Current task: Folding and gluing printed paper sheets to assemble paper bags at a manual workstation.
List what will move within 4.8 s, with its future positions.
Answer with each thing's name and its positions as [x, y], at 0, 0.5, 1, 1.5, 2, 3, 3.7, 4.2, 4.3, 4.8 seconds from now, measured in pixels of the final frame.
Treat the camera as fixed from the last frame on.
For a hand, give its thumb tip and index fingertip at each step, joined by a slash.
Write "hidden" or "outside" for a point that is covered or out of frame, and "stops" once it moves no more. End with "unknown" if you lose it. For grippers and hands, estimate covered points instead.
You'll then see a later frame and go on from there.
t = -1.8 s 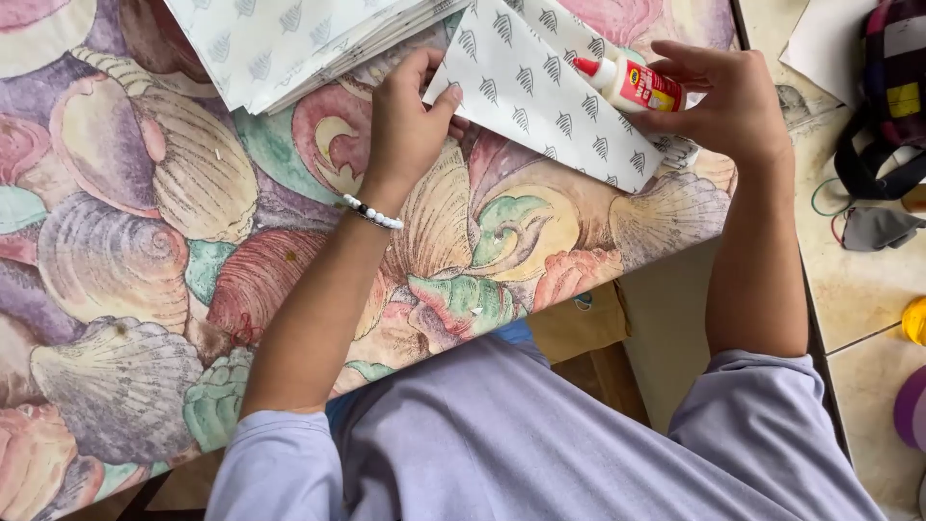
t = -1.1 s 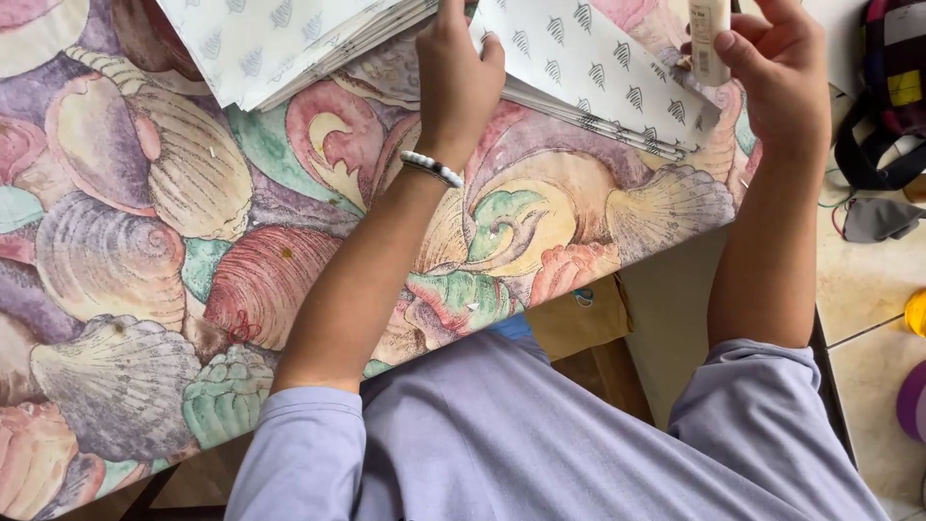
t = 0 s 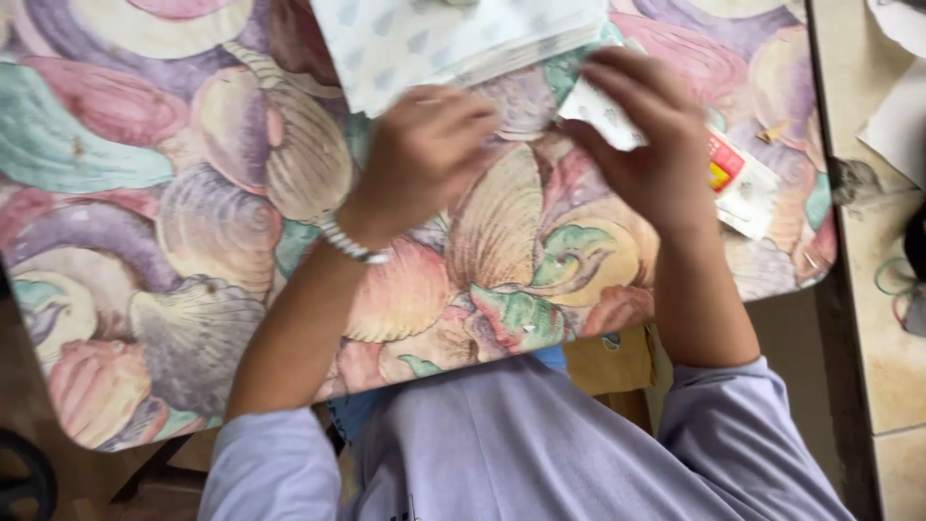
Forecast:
leaf-print paper sheet with logo: [441, 35] [441, 35] [410, 33] [419, 32] [420, 31] [418, 36] [404, 40] [404, 64] [382, 85] [234, 224]
left hand: [505, 140]/[500, 126] [355, 124]/[334, 73] [371, 102]/[373, 100] [366, 76]/[364, 59] [362, 61]/[360, 43] [390, 93]/[376, 82] [280, 11]/[304, 7] [320, 10]/outside unknown
right hand: [559, 117]/[575, 71] [410, 85]/[394, 84] [415, 84]/[397, 83] [408, 78]/[410, 71] [410, 69]/[415, 68] [425, 52]/outside [416, 61]/[426, 4] unknown

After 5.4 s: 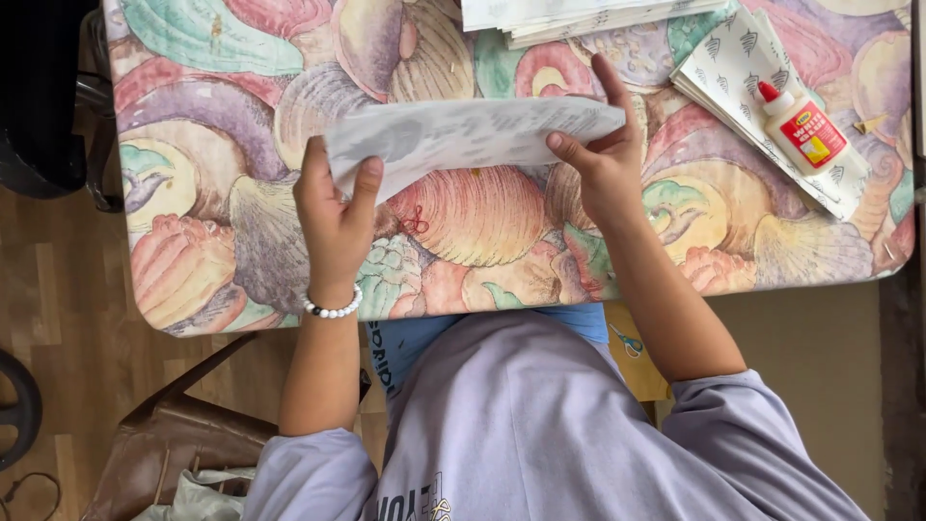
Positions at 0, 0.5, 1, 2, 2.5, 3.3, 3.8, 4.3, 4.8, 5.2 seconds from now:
leaf-print paper sheet with logo: [470, 133] [483, 129] [488, 115] [468, 138] [468, 210] [542, 225] stops
left hand: [374, 159]/[356, 163] [375, 158]/[369, 158] [380, 152]/[379, 144] [380, 166]/[376, 151] [389, 224]/[397, 219] [453, 163]/[453, 146] [422, 154]/[417, 179] [437, 153]/[437, 173] [452, 167]/[433, 186] [453, 163]/[439, 181]
right hand: [547, 141]/[599, 58] [557, 133]/[613, 62] [566, 129]/[619, 70] [529, 113]/[557, 60] [521, 119]/[511, 130] [518, 154]/[514, 158] [516, 155]/[512, 158] [521, 161]/[518, 163] [512, 167]/[514, 168] [522, 172]/[488, 165]

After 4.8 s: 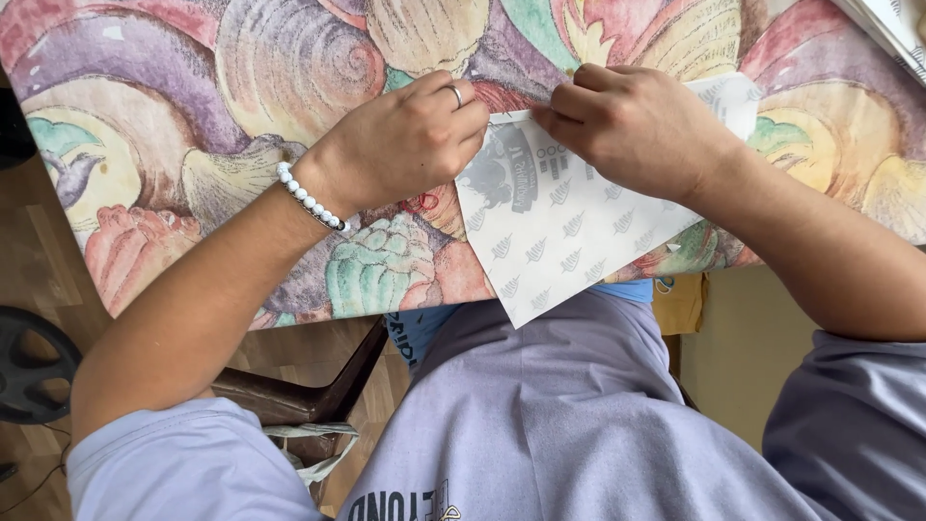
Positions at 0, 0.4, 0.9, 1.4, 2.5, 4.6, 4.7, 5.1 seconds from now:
leaf-print paper sheet with logo: [586, 200] [591, 197] [585, 196] [584, 195] [590, 198] [607, 186] [601, 184] [599, 185]
left hand: [467, 120]/[442, 148] [468, 117]/[450, 142] [393, 100]/[398, 87] [498, 176]/[511, 109] [514, 159]/[564, 103] [543, 164]/[584, 102] [541, 165]/[583, 102] [539, 162]/[572, 101]
right hand: [549, 115]/[551, 115] [562, 119]/[514, 111] [556, 121]/[501, 116] [558, 114]/[561, 113] [613, 100]/[647, 115] unknown

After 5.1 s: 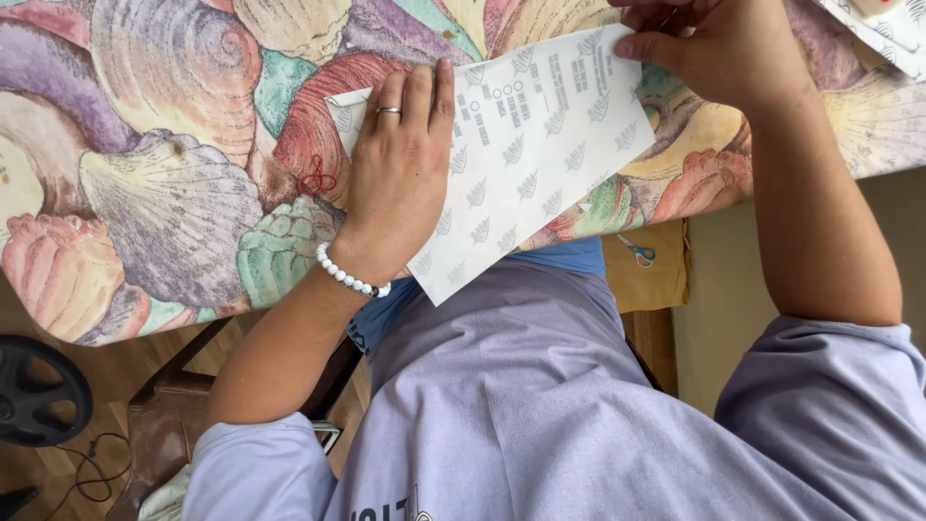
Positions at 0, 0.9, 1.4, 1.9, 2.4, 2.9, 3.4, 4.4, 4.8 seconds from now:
left hand: [428, 130]/[445, 62] [423, 138]/[442, 70] [429, 137]/[449, 66] [414, 133]/[434, 68] [413, 137]/[437, 71] [449, 128]/[476, 61] [469, 123]/[503, 56] [492, 113]/[515, 47] [491, 112]/[514, 49]
right hand: [622, 45]/[635, 23] [595, 41]/[594, 16] [596, 36]/[571, 38] [604, 26]/[578, 46] [593, 38]/[602, 73] [576, 38]/[602, 61] [598, 39]/[611, 78] [710, 28]/[665, 16] [648, 29]/[614, 23]

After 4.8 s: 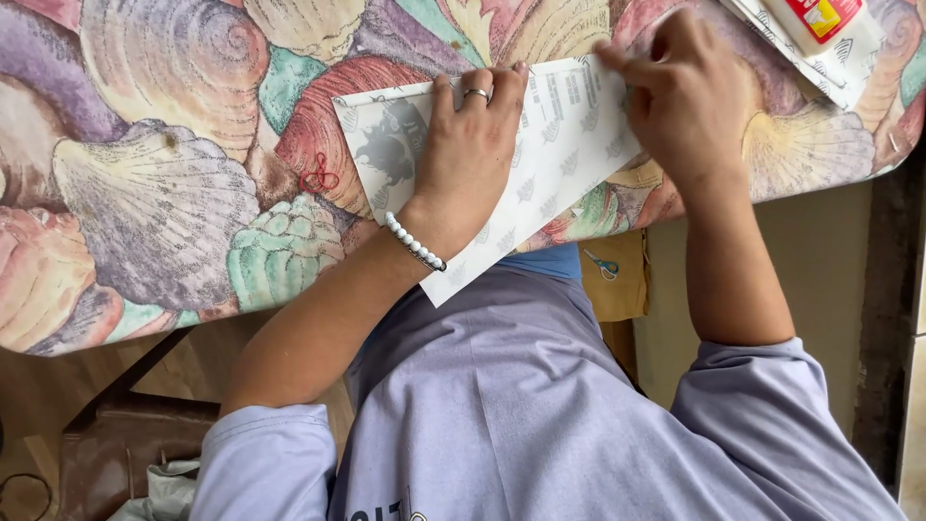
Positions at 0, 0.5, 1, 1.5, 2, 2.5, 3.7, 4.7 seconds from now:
leaf-print paper sheet with logo: [503, 159] [505, 168] [554, 114] [531, 111] [506, 89] [511, 101] [511, 106] [542, 134]
left hand: [493, 125]/[517, 69] [505, 90]/[526, 57] [453, 164]/[436, 159] [384, 97]/[373, 48] [385, 110]/[380, 72] [377, 109]/[372, 77] [367, 119]/[369, 88] [404, 203]/[426, 186]
right hand: [635, 59]/[605, 53] [558, 304]/[547, 263] [598, 168]/[667, 72] [563, 67]/[492, 5] [463, 131]/[445, 87] [456, 212]/[428, 198] [453, 211]/[426, 202] [451, 225]/[443, 215]

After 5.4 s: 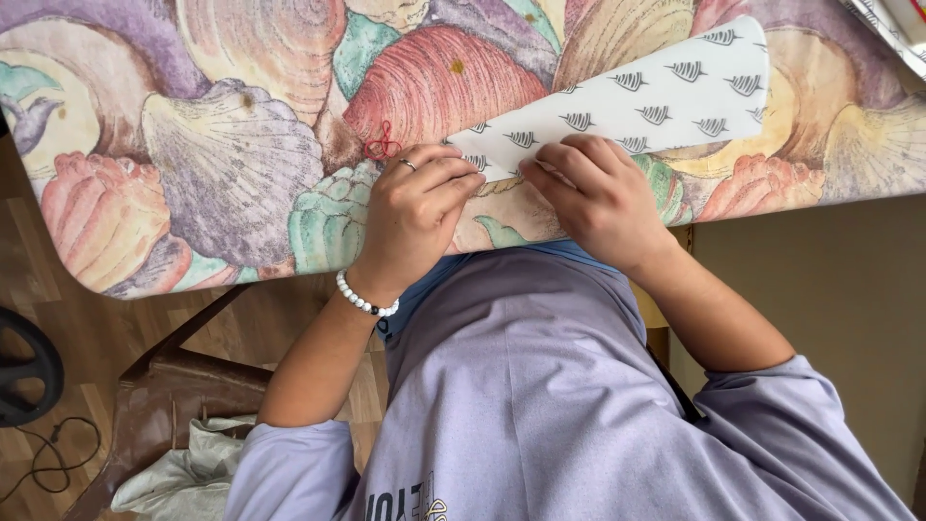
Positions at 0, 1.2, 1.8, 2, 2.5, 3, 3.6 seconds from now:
left hand: [472, 177]/[481, 179] [475, 179]/[470, 181] [464, 182]/[466, 179] [464, 181]/[466, 179] [468, 183]/[466, 181] [482, 186]/[487, 189] [476, 180]/[509, 166]
right hand: [542, 176]/[532, 172] [570, 164]/[557, 163] [506, 179]/[499, 122] [504, 171]/[506, 102] [652, 121]/[663, 101] [625, 152]/[608, 152] [682, 142]/[668, 141]

